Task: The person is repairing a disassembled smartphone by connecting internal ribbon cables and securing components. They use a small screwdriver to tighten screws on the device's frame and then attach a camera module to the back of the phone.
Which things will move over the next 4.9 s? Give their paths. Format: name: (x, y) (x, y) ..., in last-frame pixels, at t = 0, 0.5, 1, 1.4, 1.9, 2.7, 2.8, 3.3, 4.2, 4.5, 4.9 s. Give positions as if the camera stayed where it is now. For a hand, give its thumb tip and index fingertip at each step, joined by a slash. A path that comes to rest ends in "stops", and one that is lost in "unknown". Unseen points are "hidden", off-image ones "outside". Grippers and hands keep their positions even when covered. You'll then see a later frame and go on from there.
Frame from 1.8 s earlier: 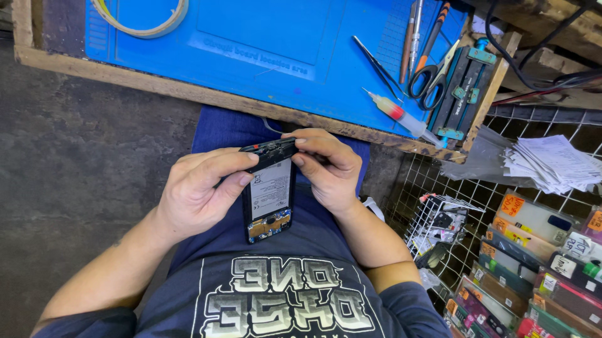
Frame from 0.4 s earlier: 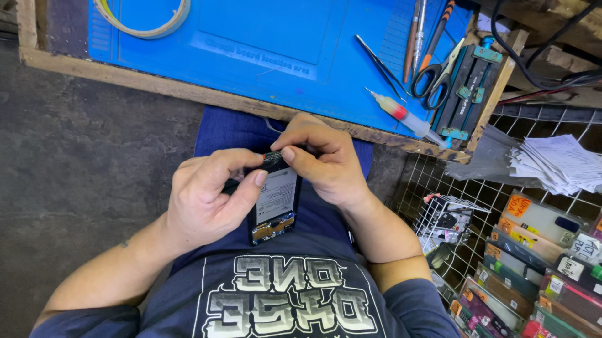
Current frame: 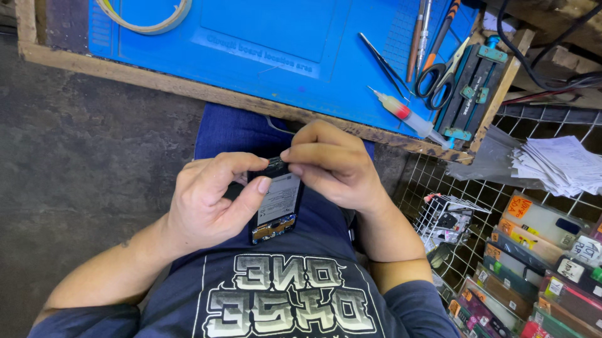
opened black smartphone: (276, 199) (278, 202) (279, 200) (281, 199) (285, 189) (294, 196) (298, 200) (299, 204) (299, 205) (304, 194) (290, 115)
left hand: (267, 180)/(261, 162) (265, 176)/(263, 163) (262, 174)/(259, 162) (262, 173)/(263, 159) (265, 153)/(271, 140) (280, 168)/(281, 155) (289, 178)/(283, 168) (292, 185)/(288, 180) (287, 184)/(285, 179) (294, 171)/(291, 156) (291, 120)/(282, 81)
right hand: (291, 169)/(285, 158) (294, 169)/(288, 146) (305, 165)/(295, 154) (306, 165)/(299, 155) (313, 153)/(306, 142) (310, 158)/(306, 144) (307, 171)/(303, 158) (301, 180)/(304, 170) (299, 180)/(303, 172) (310, 163)/(305, 152) (313, 120)/(308, 109)

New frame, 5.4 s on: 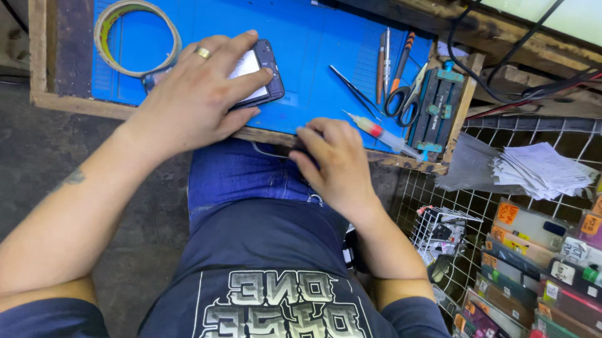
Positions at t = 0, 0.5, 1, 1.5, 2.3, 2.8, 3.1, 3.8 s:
opened black smartphone: (216, 79) (237, 77) (244, 81) stops
silver precision screwdriver: (387, 66) (387, 66) (387, 66) (377, 75) (378, 71) (379, 66) (380, 73) (370, 59)
left hand: (249, 116)/(268, 74) (261, 120)/(290, 94) (272, 128)/(294, 96) (272, 24)/(263, 26) (270, 16)/(258, 20) (298, 113)/(295, 112) (299, 113)/(298, 111) (298, 106)/(293, 103)
right hand: (296, 154)/(301, 127) (289, 178)/(293, 149) (364, 112)/(373, 95) (369, 94)/(381, 67) (392, 86)/(403, 84) (381, 102)/(431, 84) (378, 109)/(423, 93) (356, 103)/(399, 85)

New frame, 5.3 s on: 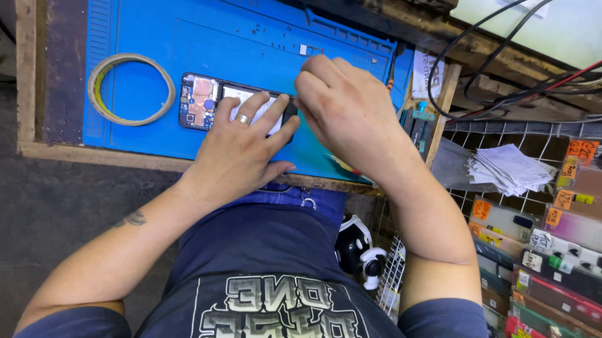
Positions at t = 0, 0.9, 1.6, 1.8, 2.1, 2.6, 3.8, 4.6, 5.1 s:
silver precision screwdriver: hidden hidden hidden hidden hidden hidden (355, 80) (376, 109) (351, 114)
left hand: (288, 171)/(295, 119) (287, 171)/(295, 121) (288, 169)/(294, 120) (288, 169)/(294, 119) (288, 172)/(295, 120) (288, 170)/(294, 121) (286, 159)/(290, 106) (223, 40)/(222, 44) (266, 101)/(261, 99)
right hand: (301, 103)/(315, 98) (301, 107)/(316, 103) (295, 101)/(314, 99) (302, 105)/(306, 95) (305, 104)/(306, 94) (313, 104)/(316, 96) (356, 86)/(361, 77) (368, 110)/(415, 96) (342, 118)/(395, 97)

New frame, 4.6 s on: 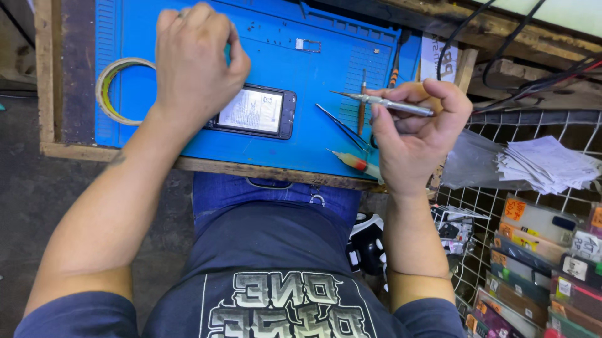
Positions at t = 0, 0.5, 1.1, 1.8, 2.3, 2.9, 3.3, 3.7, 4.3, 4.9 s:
silver precision screwdriver: (386, 102) (359, 109) (354, 110) (346, 118) (336, 107) (322, 101) (306, 98) hidden hidden hidden
tiny black screw: hidden hidden (283, 124) (287, 125) (293, 112) hidden hidden hidden hidden hidden
left hand: (230, 40)/(229, 44) (272, 99)/(268, 97) (277, 121)/(277, 125) (282, 126)/(283, 128) (286, 115)/(289, 109) (277, 114)/(295, 97) (289, 154)/(292, 118) (290, 163)/(293, 119) stops
right hand: (377, 104)/(428, 87) (350, 113)/(404, 88) (344, 116)/(398, 83) (340, 125)/(389, 98) (322, 112)/(348, 83) (309, 105)/(318, 88) (300, 100)/(321, 94) (299, 99)/(318, 97) (305, 100)/(315, 89) (309, 102)/(317, 94)

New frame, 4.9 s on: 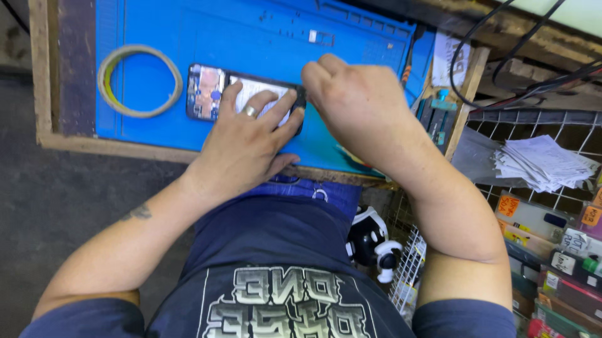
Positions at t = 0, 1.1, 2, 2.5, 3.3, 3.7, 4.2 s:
silver precision screwdriver: hidden (372, 95) (357, 112) (346, 90) (326, 89) (324, 84) (315, 85)
tiny black screw: hidden hidden (303, 101) (308, 88) hidden hidden hidden
left hand: (292, 159)/(298, 112) (297, 75)/(293, 80) (295, 92)/(303, 102) (284, 97)/(304, 87) (290, 109)/(302, 83) (285, 141)/(299, 88) (286, 140)/(299, 87)
right hand: (314, 95)/(323, 88) (357, 98)/(409, 73) (340, 117)/(388, 107) (326, 94)/(353, 75) (310, 93)/(329, 86) (313, 88)/(339, 86) (306, 83)/(324, 69)

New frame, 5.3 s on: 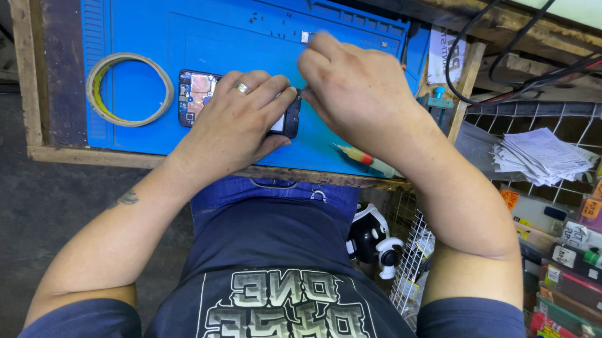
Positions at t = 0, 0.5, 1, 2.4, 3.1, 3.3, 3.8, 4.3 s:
silver precision screwdriver: hidden hidden (374, 86) (356, 114) (329, 105) (326, 107) hidden hidden
left hand: (283, 145)/(294, 90) (282, 145)/(294, 90) (264, 37)/(259, 40) (296, 119)/(294, 117) (280, 118)/(297, 104) (281, 119)/(298, 103) (281, 141)/(283, 108) (280, 140)/(284, 110)
right hand: (306, 88)/(323, 80) (306, 88)/(316, 83) (364, 86)/(376, 86) (345, 122)/(386, 99) (314, 110)/(331, 87) (312, 112)/(324, 93) (304, 114)/(325, 110) (305, 118)/(318, 101)

